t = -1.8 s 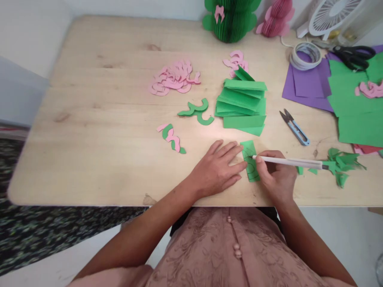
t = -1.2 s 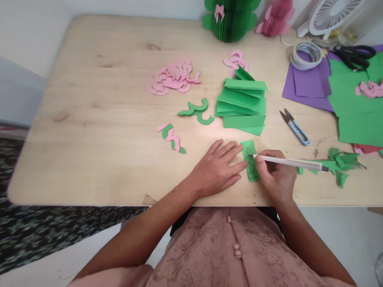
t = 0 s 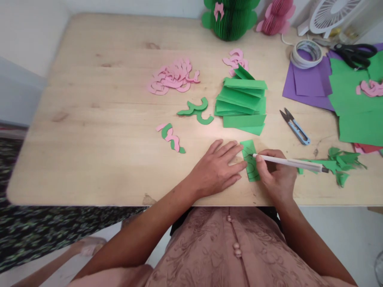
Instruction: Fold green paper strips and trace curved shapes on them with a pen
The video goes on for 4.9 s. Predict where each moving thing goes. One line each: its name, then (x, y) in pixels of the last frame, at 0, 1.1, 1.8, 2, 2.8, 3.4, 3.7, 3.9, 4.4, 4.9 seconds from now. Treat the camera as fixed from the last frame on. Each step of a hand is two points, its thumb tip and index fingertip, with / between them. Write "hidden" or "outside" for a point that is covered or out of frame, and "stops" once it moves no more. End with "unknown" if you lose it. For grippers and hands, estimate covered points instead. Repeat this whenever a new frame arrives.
white pen: (288, 162) (297, 179) (284, 158) (287, 162) (277, 169) (276, 169) (276, 169) (276, 169) (277, 169) (289, 159)
right hand: (257, 157)/(258, 158) (257, 172)/(259, 175) (255, 154)/(255, 154) (256, 155)/(256, 154) (256, 158)/(254, 155) (256, 158)/(254, 155) (255, 159)/(254, 155) (255, 158)/(254, 155) (255, 158)/(254, 155) (258, 154)/(257, 152)

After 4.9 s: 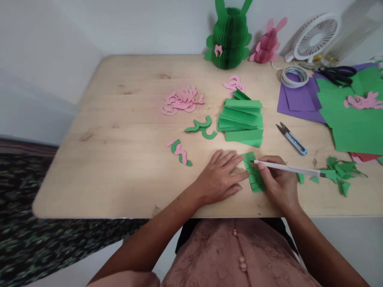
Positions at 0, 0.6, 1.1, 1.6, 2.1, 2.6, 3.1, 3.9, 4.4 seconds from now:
white pen: (287, 168) (284, 168) (280, 170) (280, 170) (280, 170) (279, 170) (280, 170) (280, 170) (281, 174)

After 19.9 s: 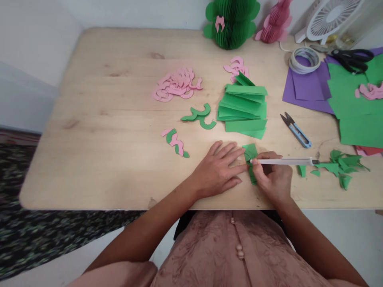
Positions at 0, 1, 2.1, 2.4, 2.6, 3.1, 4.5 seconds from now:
white pen: (284, 162) (301, 163) (271, 192) (290, 193) (290, 190) (281, 183) (276, 188)
left hand: (240, 180)/(249, 166) (240, 181)/(247, 168) (236, 176)/(242, 167) (234, 183)/(240, 178) (234, 183)/(240, 179) (235, 183)/(241, 180) (255, 182)/(253, 184)
right hand: (255, 160)/(256, 163) (271, 153)/(269, 152) (263, 177)/(257, 166) (276, 176)/(275, 164) (281, 173)/(277, 161) (276, 171)/(272, 160) (269, 173)/(264, 161)

